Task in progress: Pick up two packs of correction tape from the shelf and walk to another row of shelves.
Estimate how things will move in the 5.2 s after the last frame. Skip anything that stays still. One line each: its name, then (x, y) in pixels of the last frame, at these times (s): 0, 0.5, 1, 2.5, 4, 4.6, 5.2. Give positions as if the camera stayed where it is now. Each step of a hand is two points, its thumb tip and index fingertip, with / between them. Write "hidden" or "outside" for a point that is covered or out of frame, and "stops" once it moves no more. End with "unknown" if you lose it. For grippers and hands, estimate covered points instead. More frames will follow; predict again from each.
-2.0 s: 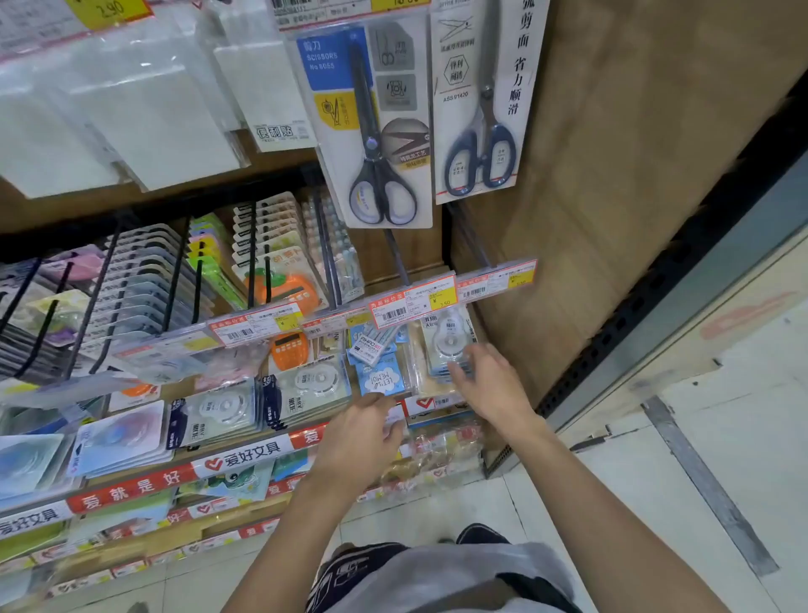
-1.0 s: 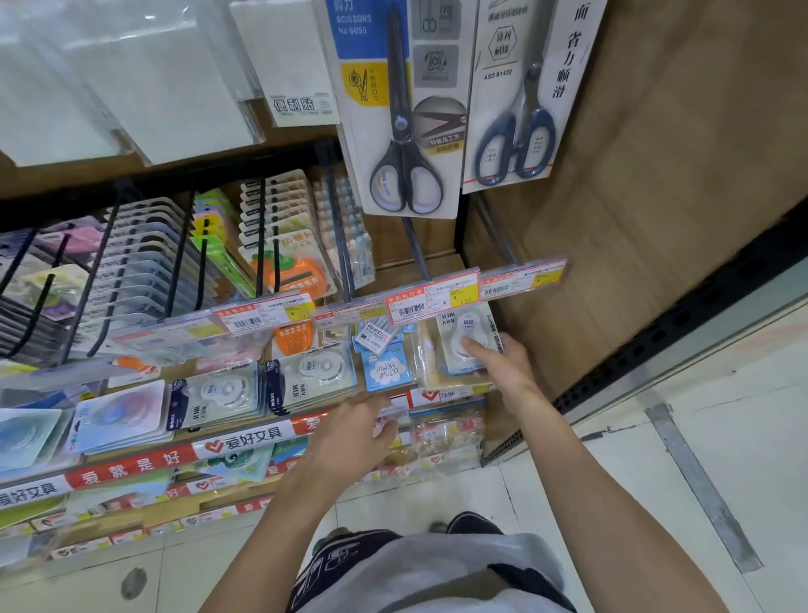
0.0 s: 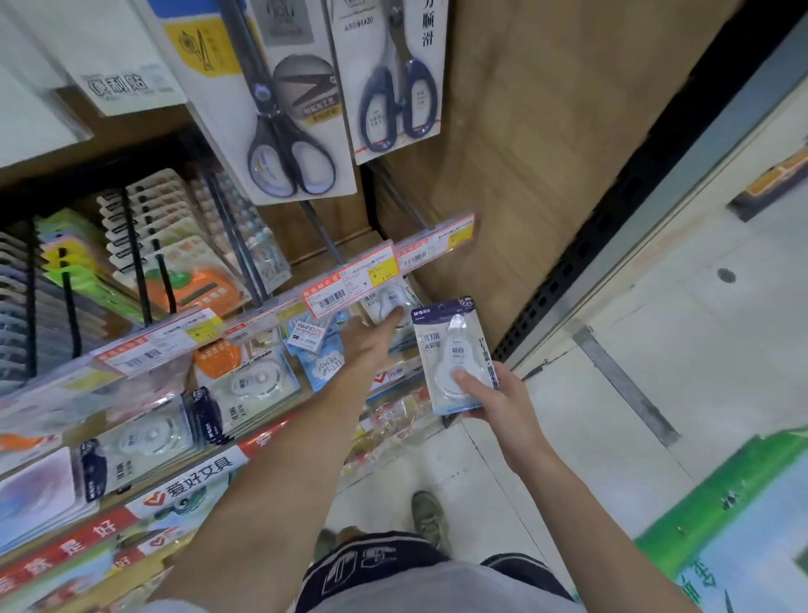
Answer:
correction tape pack with navy top: (453, 356) (456, 356) (446, 361) outside hidden hidden hidden
correction tape pack with navy top: (390, 303) (388, 309) (371, 351) hidden hidden hidden hidden
left hand: (403, 303)/(368, 319) (400, 316)/(381, 322) (366, 365)/(356, 358) unknown
right hand: (456, 373)/(457, 363) (458, 369)/(459, 361) (448, 374)/(448, 365) outside unknown

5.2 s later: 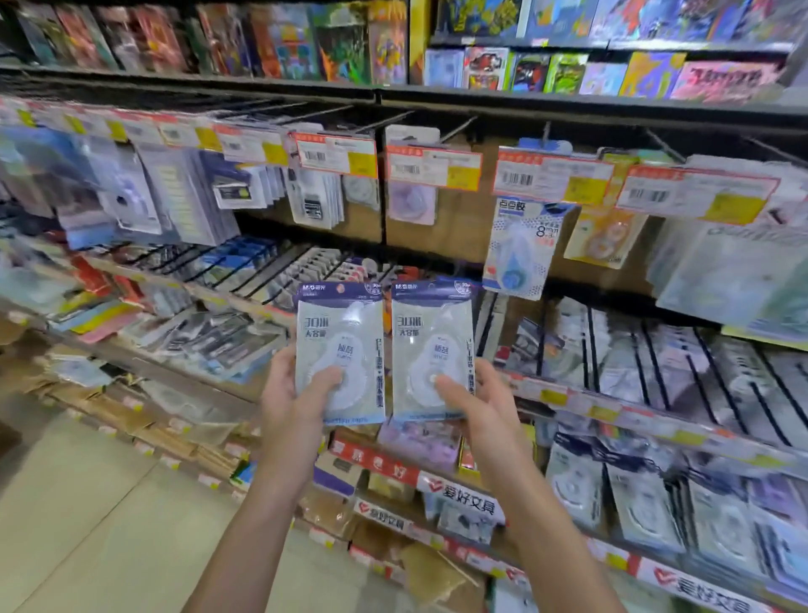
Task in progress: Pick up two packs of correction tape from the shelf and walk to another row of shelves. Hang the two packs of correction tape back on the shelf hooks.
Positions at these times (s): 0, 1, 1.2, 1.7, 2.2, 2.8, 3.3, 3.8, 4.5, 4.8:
correction tape pack with navy top: (432, 350) (263, 212) (301, 208) (337, 187) (321, 185) (322, 189) (366, 190) (404, 193) (428, 196) (427, 193)
correction tape pack with navy top: (341, 353) (307, 283) (317, 283) (325, 284) (329, 281) (341, 284) (322, 276) (333, 262) (344, 251) (339, 251)
left hand: (339, 368)/(324, 343) (301, 295)/(301, 271) (310, 296)/(309, 271) (325, 297)/(320, 275) (324, 295)/(324, 272) (334, 295)/(334, 271) (317, 288)/(315, 265) (328, 272)/(326, 248) (336, 261)/(336, 238) (333, 261)/(330, 238)
right hand: (439, 379)/(456, 351) (398, 285)/(444, 273) (410, 278)/(437, 267) (415, 260)/(440, 249) (417, 257)/(433, 247) (422, 263)/(435, 252) (418, 231)/(455, 248) (442, 235)/(456, 236) (456, 216)/(480, 229) (452, 206)/(480, 222)

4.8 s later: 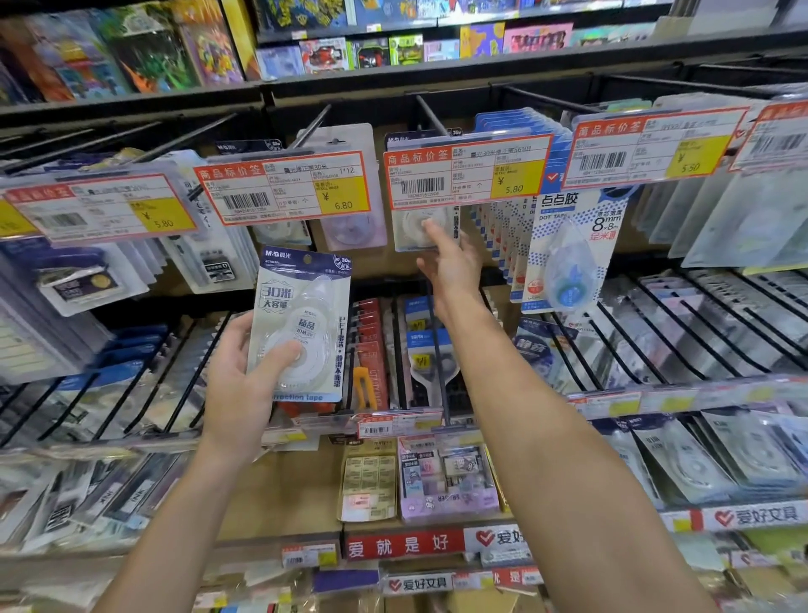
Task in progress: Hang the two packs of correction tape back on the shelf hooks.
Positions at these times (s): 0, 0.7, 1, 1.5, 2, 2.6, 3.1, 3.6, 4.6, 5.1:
correction tape pack with navy top: (422, 212) (422, 134) stops
correction tape pack with navy top: (300, 325) (321, 346) (351, 350) (381, 326) (394, 285) (405, 269) (432, 297) (429, 295) (444, 277) (450, 278)
left hand: (295, 341)/(281, 310) (327, 367)/(303, 334) (352, 373)/(336, 338) (380, 347)/(363, 311) (396, 304)/(374, 268) (409, 284)/(382, 238) (427, 314)/(406, 265) (422, 316)/(399, 263) (438, 300)/(418, 263) (439, 305)/(422, 268)
right hand: (422, 217)/(442, 225) (454, 336)/(457, 331) (549, 356)/(556, 329) (547, 356)/(563, 334) stops

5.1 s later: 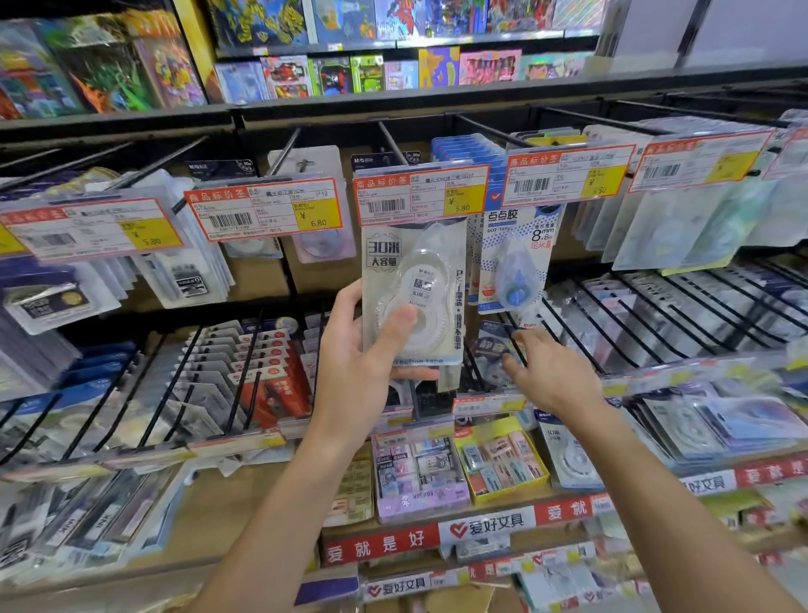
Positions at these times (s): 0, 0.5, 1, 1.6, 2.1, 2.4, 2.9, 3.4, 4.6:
correction tape pack with navy top: (414, 284) (416, 281) (419, 295) (419, 285) (421, 292) (419, 292) (412, 287) (408, 299) (409, 299)
left hand: (406, 308)/(390, 277) (412, 302)/(396, 272) (411, 310)/(397, 280) (408, 281)/(394, 265) (409, 297)/(392, 280) (409, 301)/(396, 276) (406, 306)/(386, 271) (403, 321)/(384, 286) (402, 317)/(386, 285)

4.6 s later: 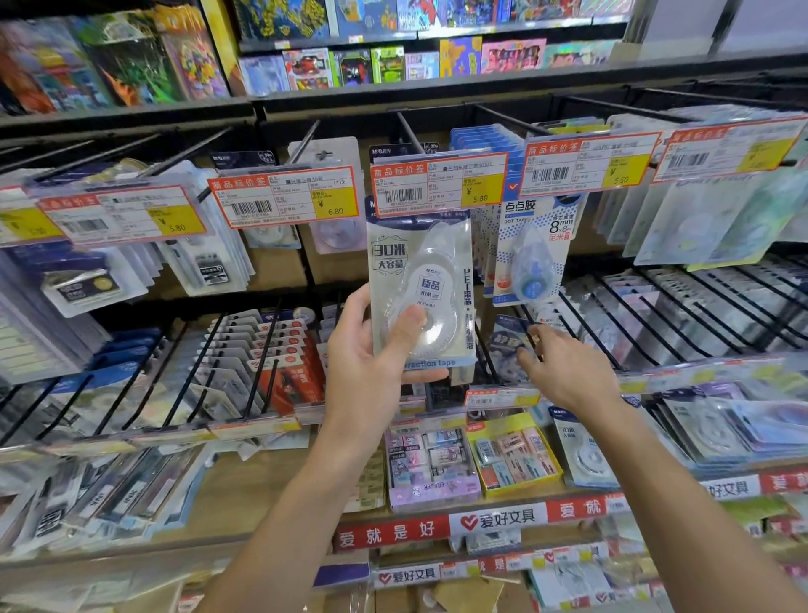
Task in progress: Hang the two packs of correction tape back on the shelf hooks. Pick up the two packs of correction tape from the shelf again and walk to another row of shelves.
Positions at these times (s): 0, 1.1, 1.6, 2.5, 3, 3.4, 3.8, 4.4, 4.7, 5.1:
correction tape pack with navy top: (422, 286) (417, 240) (413, 229) (406, 213) (404, 207) (406, 207) (406, 207) hidden hidden hidden
left hand: (416, 307)/(401, 275) (415, 263)/(410, 270) (406, 241)/(401, 248) (402, 220)/(393, 229) (403, 217)/(394, 226) (412, 279)/(386, 280) (432, 385)/(414, 349) outside/(621, 609) outside outside
right hand: (522, 344)/(533, 323) (521, 344)/(534, 323) (521, 343)/(534, 322) (520, 344)/(533, 322) (520, 344)/(533, 322) (520, 349)/(535, 330) (542, 363)/(559, 341) outside outside outside

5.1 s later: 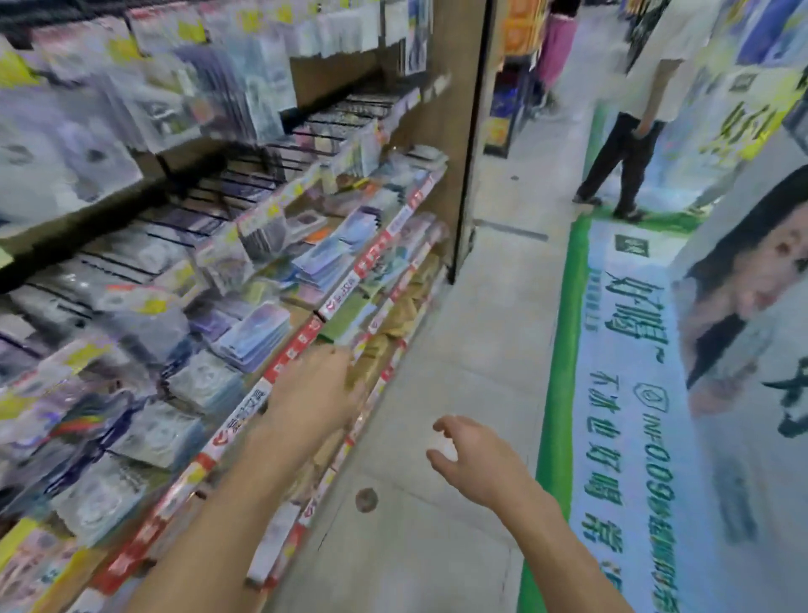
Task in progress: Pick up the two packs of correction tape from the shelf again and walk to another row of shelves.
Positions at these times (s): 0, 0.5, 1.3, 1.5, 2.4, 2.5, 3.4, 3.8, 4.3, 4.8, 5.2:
left hand: (368, 373)/(349, 357) (412, 301)/(398, 299) (467, 150)/(458, 149) (467, 136)/(456, 141) (434, 141)/(424, 144) (436, 145)/(426, 149) (432, 145)/(415, 160) (433, 150)/(420, 157) (441, 145)/(430, 151) (439, 144)/(425, 153) (438, 138)/(423, 147)
right hand: (430, 446)/(437, 422) (462, 283)/(463, 277) (482, 182)/(482, 184) (484, 165)/(483, 169) (455, 145)/(455, 149) (453, 146)/(451, 149) (464, 149)/(460, 153) (460, 147)/(459, 152) (435, 143)/(436, 148) (426, 157)/(431, 156) (426, 159)/(431, 156)

